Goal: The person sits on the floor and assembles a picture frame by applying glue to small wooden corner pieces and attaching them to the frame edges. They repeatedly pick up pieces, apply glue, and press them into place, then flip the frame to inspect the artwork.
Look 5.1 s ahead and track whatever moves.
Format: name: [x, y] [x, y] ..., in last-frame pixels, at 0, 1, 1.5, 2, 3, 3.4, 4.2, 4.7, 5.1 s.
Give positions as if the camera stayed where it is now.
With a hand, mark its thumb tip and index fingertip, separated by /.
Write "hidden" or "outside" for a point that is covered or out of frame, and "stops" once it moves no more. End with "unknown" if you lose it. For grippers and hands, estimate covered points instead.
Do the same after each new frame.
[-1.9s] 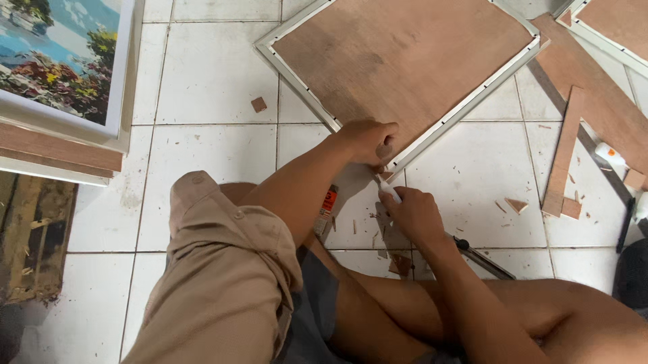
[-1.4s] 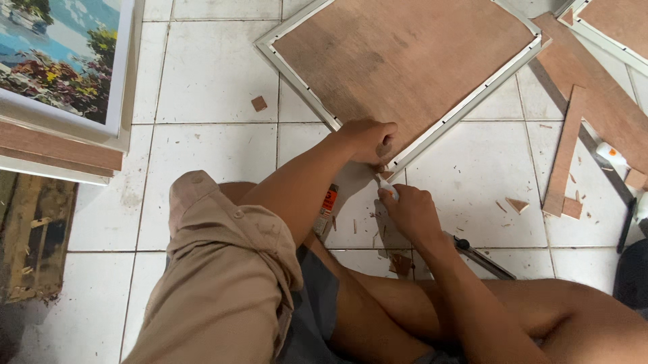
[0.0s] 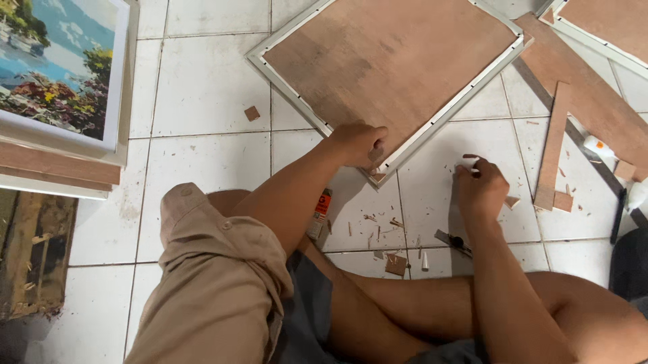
small white glue bottle: [470, 167] [466, 165] [466, 165] [466, 165] [474, 164] [388, 199] [381, 193] stops
right hand: [461, 173]/[468, 165] [385, 203]/[376, 179] [388, 197]/[379, 179] [396, 194]/[386, 177] [461, 163]/[465, 160] [375, 198]/[391, 196] [377, 193]/[381, 199] [375, 194]/[382, 203] [377, 192]/[384, 204]

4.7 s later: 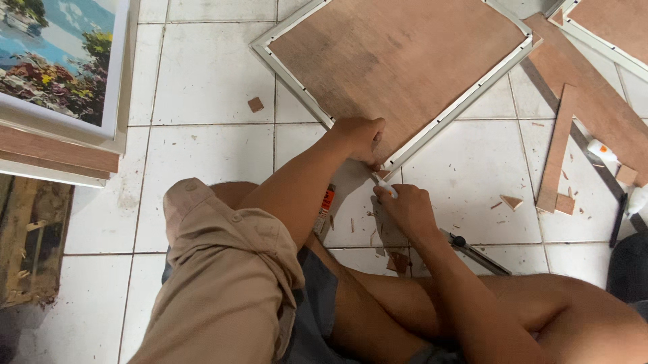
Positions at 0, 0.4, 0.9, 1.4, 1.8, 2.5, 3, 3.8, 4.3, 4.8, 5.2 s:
small white glue bottle: [388, 189] [387, 188] [384, 184] [469, 157] [484, 169] [476, 163] stops
left hand: [377, 169]/[375, 140] [377, 169]/[375, 140] [377, 169]/[376, 139] [379, 170]/[379, 139] [378, 168]/[380, 139] [371, 140]/[373, 127] [366, 142]/[369, 134] [365, 163]/[364, 150] [372, 166]/[365, 151] [386, 166]/[369, 155] [383, 176]/[368, 151]
right hand: [380, 189]/[386, 198] [382, 187]/[388, 200] [379, 185]/[384, 198] [453, 158]/[461, 157] [475, 170]/[500, 154] [393, 192]/[383, 178] [390, 189]/[379, 176] [388, 177]/[397, 148] [381, 176]/[397, 148] [441, 152]/[428, 172] [396, 169]/[420, 160]

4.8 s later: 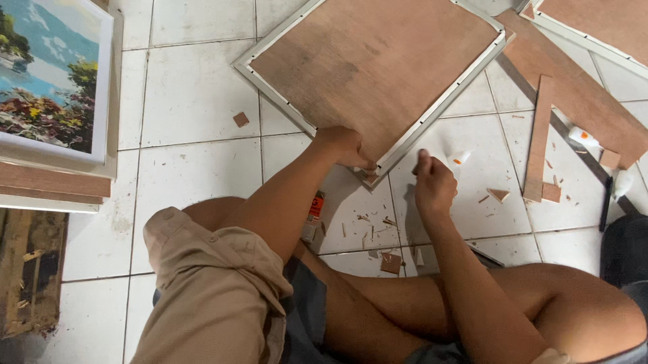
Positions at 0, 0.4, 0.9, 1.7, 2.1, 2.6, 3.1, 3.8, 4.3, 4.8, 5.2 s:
white picture frame with plywood back: [374, 63] [374, 63] [374, 63] [376, 59] [373, 56] [375, 41] [389, 23] [449, 76] [367, 20] [348, 42] [346, 51]
triangular plywood corner piece: [371, 179] [370, 183] [367, 180] hidden hidden [417, 148] [461, 135] [607, 190] [530, 31] [493, 31] [484, 47]
left hand: [371, 168]/[354, 158] [369, 178]/[353, 155] [372, 175]/[357, 154] [278, 100]/[272, 118] [283, 97]/[285, 118] [284, 54]/[315, 57] [244, 40]/[295, 33] outside/[319, 17] [311, 47]/[289, 39] [321, 80]/[313, 70] [323, 95]/[308, 92]
right hand: [424, 150]/[414, 170] [382, 170]/[405, 159] [416, 157]/[417, 157] [341, 141]/[346, 143] [340, 141]/[341, 141] [334, 143]/[328, 139] [348, 41]/[378, 50] [451, 142]/[467, 139] [453, 66]/[442, 57] [436, 75]/[425, 72] [434, 85]/[429, 91]

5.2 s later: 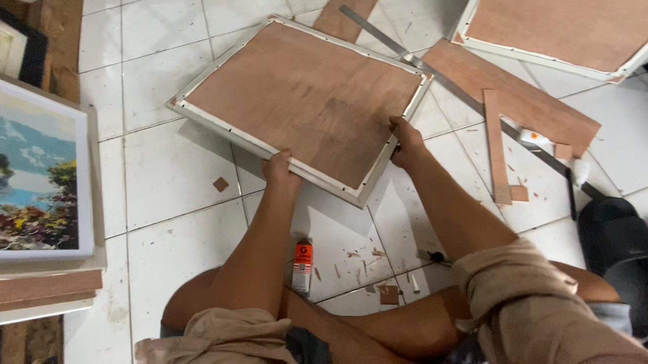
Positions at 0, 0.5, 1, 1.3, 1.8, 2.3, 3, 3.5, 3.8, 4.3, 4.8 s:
small white glue bottle: [428, 181] [428, 181] [428, 181] [428, 181] [428, 181] [428, 181] [428, 181] [439, 173] [398, 208] [386, 217] [384, 215]
triangular plywood corner piece: [471, 207] [471, 207] [471, 207] [469, 211] [360, 204] [362, 205] [365, 208] [363, 211] stops
left hand: [292, 149]/[277, 149] [280, 137]/[277, 158] [287, 133]/[256, 166] [363, 158]/[361, 140] [361, 202]/[357, 194] [355, 205]/[358, 200] [358, 208]/[362, 211] [360, 210]/[364, 211] [359, 208]/[357, 210] [353, 204]/[357, 210] [353, 205]/[360, 208]
right hand: [391, 120]/[388, 125] [394, 151]/[403, 150] [483, 206]/[484, 191] [470, 212]/[479, 210] [367, 203]/[363, 198] [370, 203]/[367, 198] [375, 202]/[374, 196] [423, 181]/[436, 173] [392, 210]/[395, 209] [384, 221]/[391, 220] [381, 218]/[387, 216]

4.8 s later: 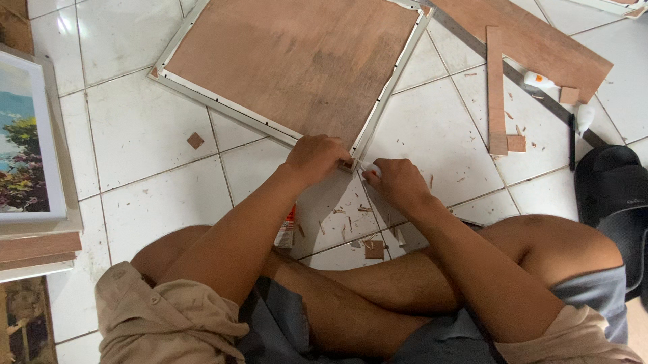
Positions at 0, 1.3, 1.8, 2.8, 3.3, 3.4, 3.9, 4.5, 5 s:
small white glue bottle: [373, 170] [369, 172] [380, 162] [356, 176] [355, 175] [355, 175] [360, 173] stops
right hand: [368, 172]/[376, 170] [368, 175]/[377, 179] [368, 161]/[370, 167] [351, 176]/[360, 177] [351, 177]/[360, 177] [352, 177]/[359, 179] [350, 174]/[359, 183] [347, 176]/[357, 181] [351, 176]/[361, 193]

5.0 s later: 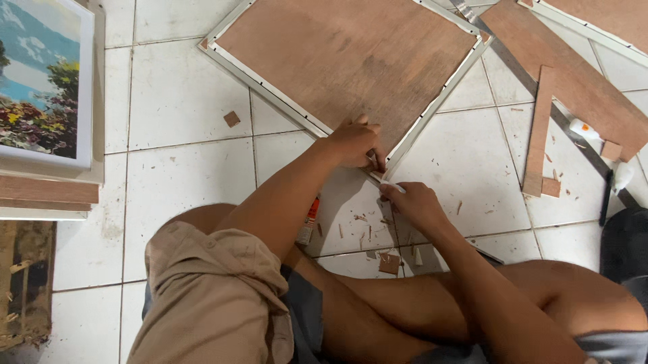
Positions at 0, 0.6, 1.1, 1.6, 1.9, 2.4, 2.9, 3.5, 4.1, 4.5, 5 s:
small white glue bottle: [393, 187] [390, 185] [400, 189] [456, 151] stops
left hand: [374, 165]/[379, 166] [370, 161]/[381, 165] [370, 161]/[378, 168] [373, 166]/[379, 166] [372, 166]/[371, 149] [358, 167]/[352, 154] [358, 168]/[350, 155] [359, 168]/[353, 155] [332, 74]/[331, 76] [306, 123]/[296, 141] [294, 126]/[288, 132]
right hand: [382, 185]/[386, 204] [379, 183]/[386, 194] [397, 177]/[394, 191] [446, 162]/[459, 147] [404, 185]/[393, 173] [398, 187]/[380, 175] [391, 181]/[378, 179] [389, 191]/[373, 180] [381, 149]/[385, 146] [357, 145]/[360, 154] [328, 129]/[334, 134]

